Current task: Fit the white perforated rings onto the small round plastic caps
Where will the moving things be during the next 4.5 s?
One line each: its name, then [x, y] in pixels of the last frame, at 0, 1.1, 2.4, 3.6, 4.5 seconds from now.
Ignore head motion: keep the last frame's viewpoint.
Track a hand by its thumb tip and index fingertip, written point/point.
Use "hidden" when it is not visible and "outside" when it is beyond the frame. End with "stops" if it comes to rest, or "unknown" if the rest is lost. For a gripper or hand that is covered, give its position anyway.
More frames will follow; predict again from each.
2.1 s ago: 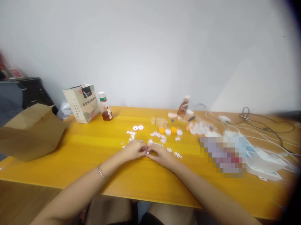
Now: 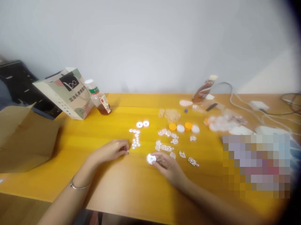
left hand: [127, 152]/[128, 152] [150, 163]/[151, 160] [153, 161]/[152, 160] [133, 147]/[136, 144] [137, 149]/[136, 150]

